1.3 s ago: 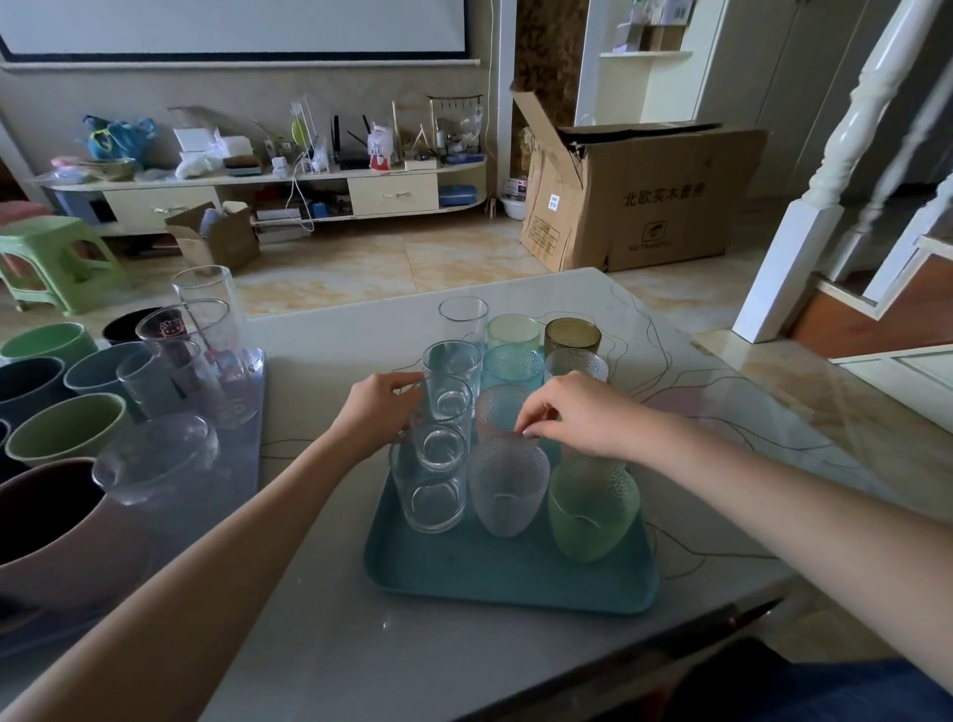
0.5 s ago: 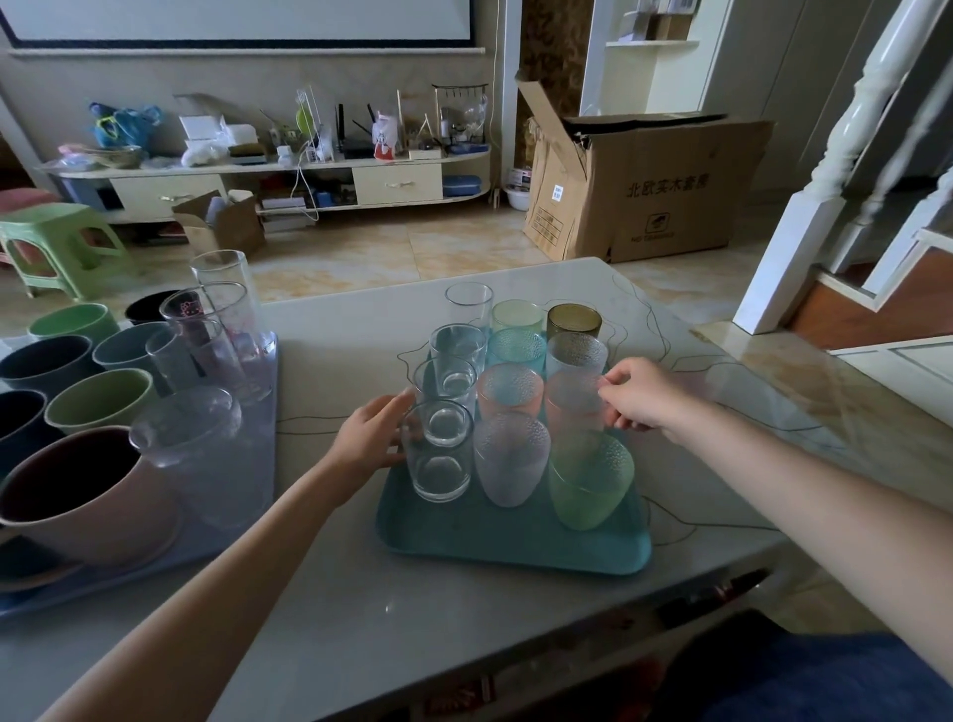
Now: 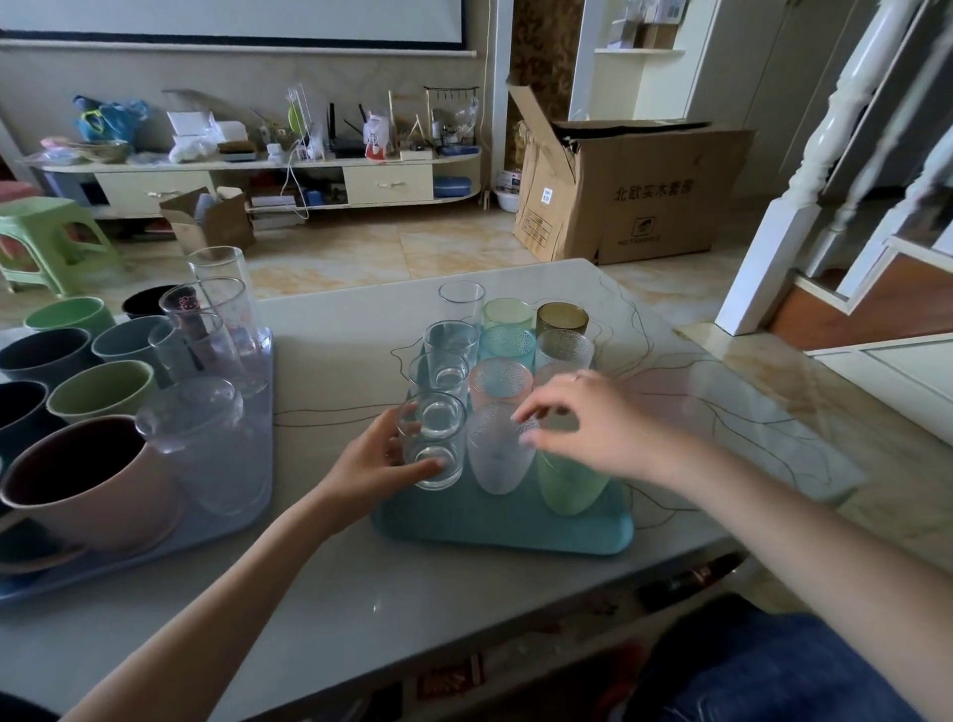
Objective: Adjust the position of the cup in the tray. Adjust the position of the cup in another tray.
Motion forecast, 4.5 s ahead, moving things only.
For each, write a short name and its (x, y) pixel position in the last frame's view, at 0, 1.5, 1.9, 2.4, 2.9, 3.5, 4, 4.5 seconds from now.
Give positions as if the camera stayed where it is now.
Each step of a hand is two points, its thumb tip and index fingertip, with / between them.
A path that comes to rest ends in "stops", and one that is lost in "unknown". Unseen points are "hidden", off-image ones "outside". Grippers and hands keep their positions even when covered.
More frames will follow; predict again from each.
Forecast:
teal tray: (503, 473) (503, 473) (501, 471) (532, 415) stops
short clear glass: (433, 441) (429, 442) (428, 442) (428, 442) (488, 419) (477, 412) stops
green textured cup: (573, 467) (570, 456) (574, 455) (574, 455) (611, 401) (605, 399) (596, 405) (585, 413)
left hand: (443, 461)/(427, 408) (444, 474)/(422, 391) (425, 508)/(420, 428) (476, 472)/(439, 400) (505, 456)/(457, 398) (487, 438)/(454, 404) (373, 429)/(390, 412) outside
right hand: (517, 439)/(509, 425) (580, 437)/(577, 444) (614, 510)/(631, 527) (660, 431)/(657, 440) (623, 440)/(628, 386) (580, 425)/(613, 390) (581, 397)/(584, 319) (315, 413)/(313, 405)

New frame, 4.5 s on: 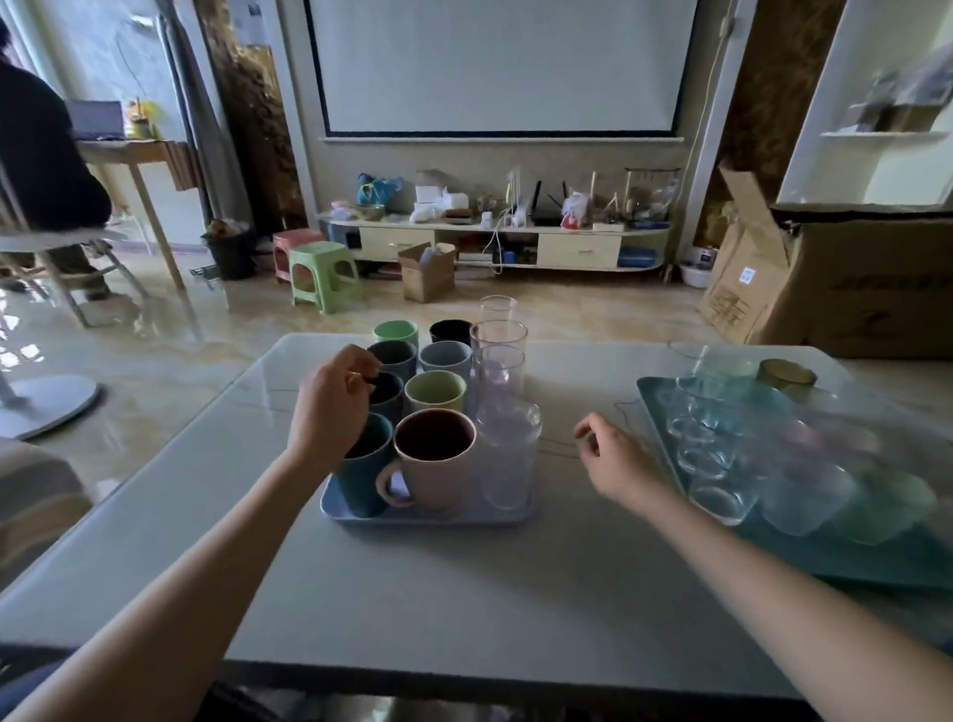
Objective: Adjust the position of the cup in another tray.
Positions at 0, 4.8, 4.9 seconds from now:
lavender tray: (435, 454) (497, 485) (501, 480)
left hand: (351, 382)/(379, 368) (394, 403)/(412, 400) (397, 441)/(401, 417)
right hand: (581, 442)/(577, 435) (653, 415)/(620, 410) (644, 450)/(638, 433)

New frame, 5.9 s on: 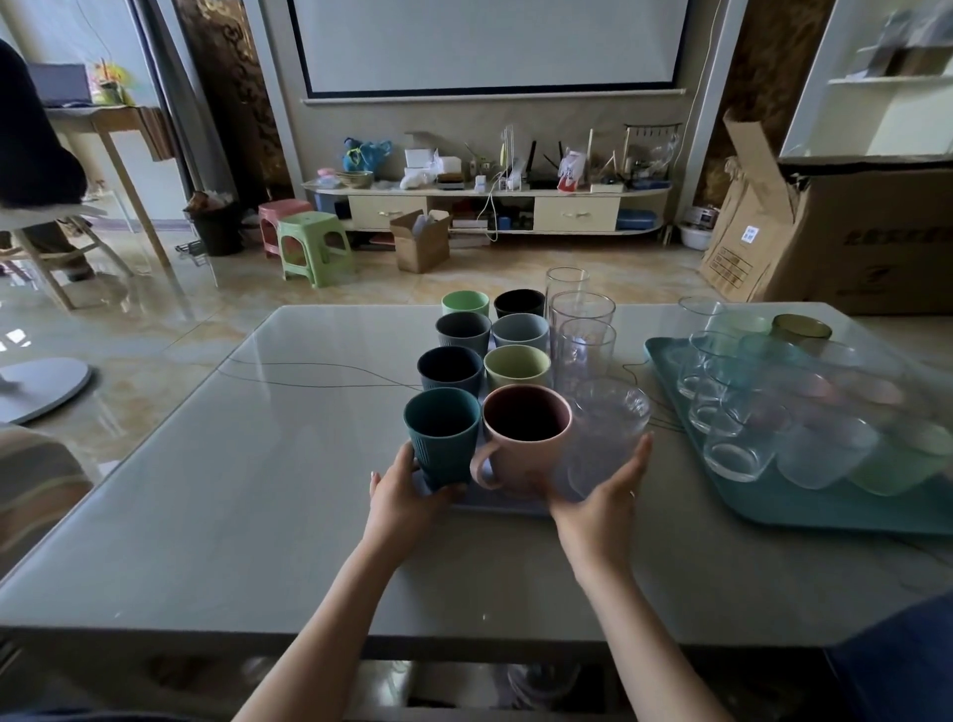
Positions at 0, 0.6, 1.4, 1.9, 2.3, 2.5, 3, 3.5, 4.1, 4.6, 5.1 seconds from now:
light blue-gray cup: (520, 330) (520, 330) (520, 330) (520, 330) (520, 330) (520, 330) (520, 330) (520, 330) (520, 330) (503, 333) (500, 333)
left hand: (460, 479)/(430, 438) (461, 482)/(426, 445) (459, 481)/(424, 449) (461, 486)/(428, 450) (373, 411)/(378, 401) (393, 346)/(386, 357) (409, 365)/(420, 355) (415, 364)/(423, 353) (407, 328)/(409, 346) (448, 323)/(438, 324) (428, 332)/(436, 322)
right hand: (543, 474)/(648, 438) (549, 485)/(568, 430) (524, 446)/(530, 448) (531, 449)/(524, 439) (509, 388)/(505, 387) (505, 354)/(503, 359) (503, 377)/(500, 383) (501, 375)/(498, 382) (518, 320)/(507, 322) (514, 332)/(513, 336) (503, 334)/(499, 340)

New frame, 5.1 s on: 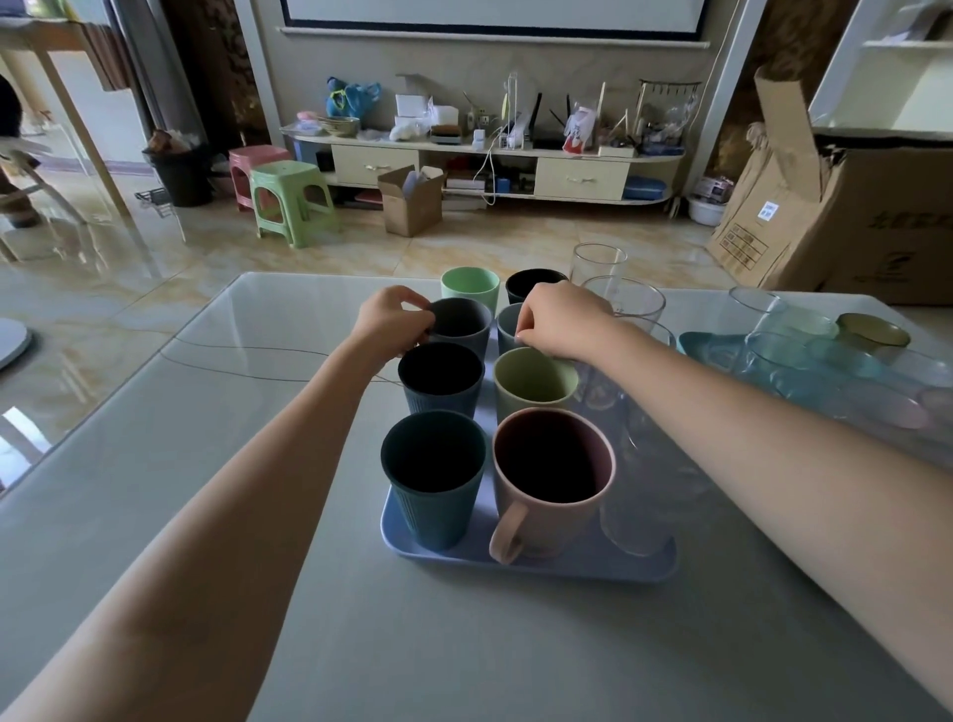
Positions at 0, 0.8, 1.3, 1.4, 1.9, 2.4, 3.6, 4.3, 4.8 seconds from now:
black cup: (532, 281) (532, 281) (517, 287) (517, 288) (510, 289) (508, 288) (509, 286) (533, 288) (533, 288)
left hand: (423, 322)/(433, 308) (414, 283)/(411, 294) (424, 251)/(445, 282) (433, 253)/(454, 278) (442, 269)/(448, 289) (437, 286)/(441, 292) (444, 282)/(440, 294) (390, 351)/(400, 347) (381, 480)/(396, 466)
right hand: (520, 329)/(514, 335) (530, 284)/(529, 301) (518, 292)/(531, 294) (511, 296)/(530, 299) (505, 296)/(517, 298) (503, 292)/(511, 308) (505, 289)/(515, 295) (637, 259)/(631, 271) (692, 468)/(682, 409)

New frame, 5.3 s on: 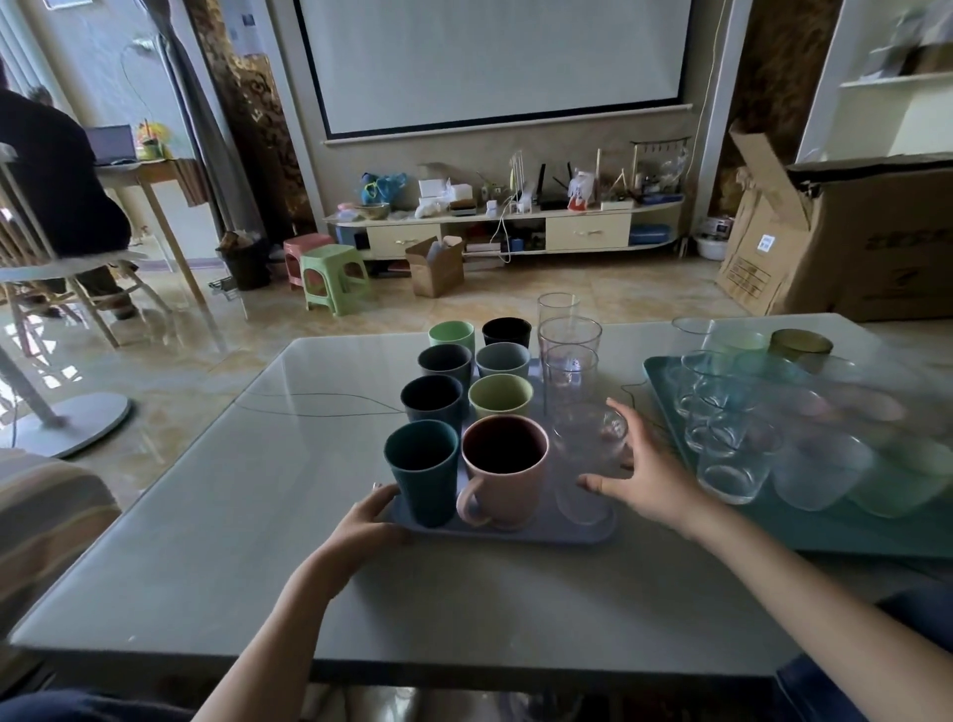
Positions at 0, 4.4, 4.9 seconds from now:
right hand: (574, 480)/(601, 398) (573, 312)/(573, 312) (602, 350)/(578, 325)

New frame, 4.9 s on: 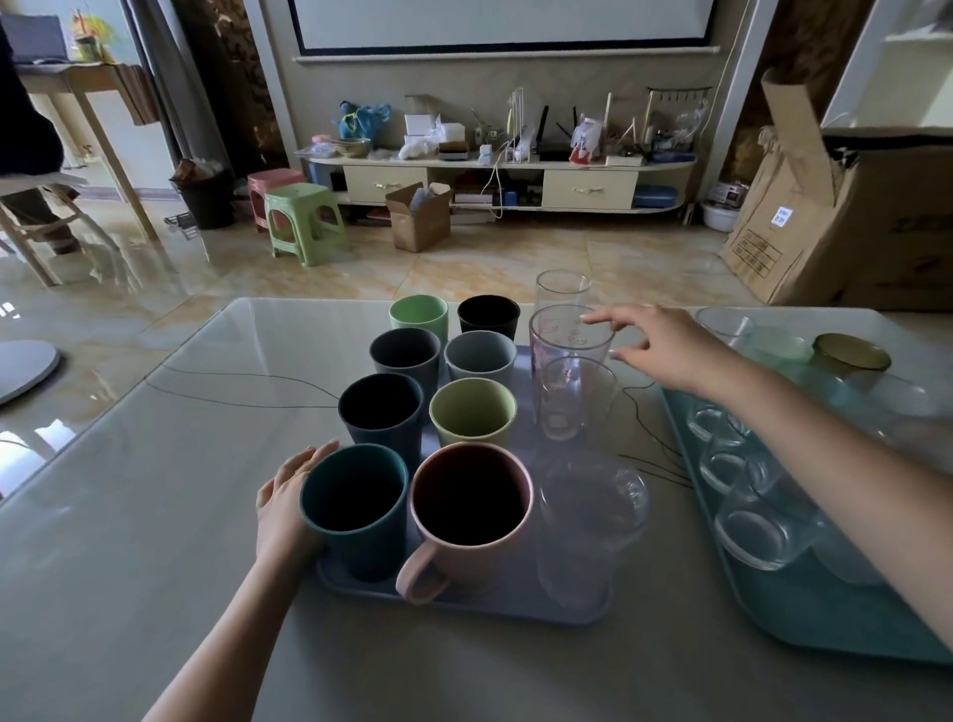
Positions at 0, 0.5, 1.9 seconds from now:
right hand: (610, 353)/(581, 317) (635, 362)/(595, 310) (625, 608)/(613, 653)

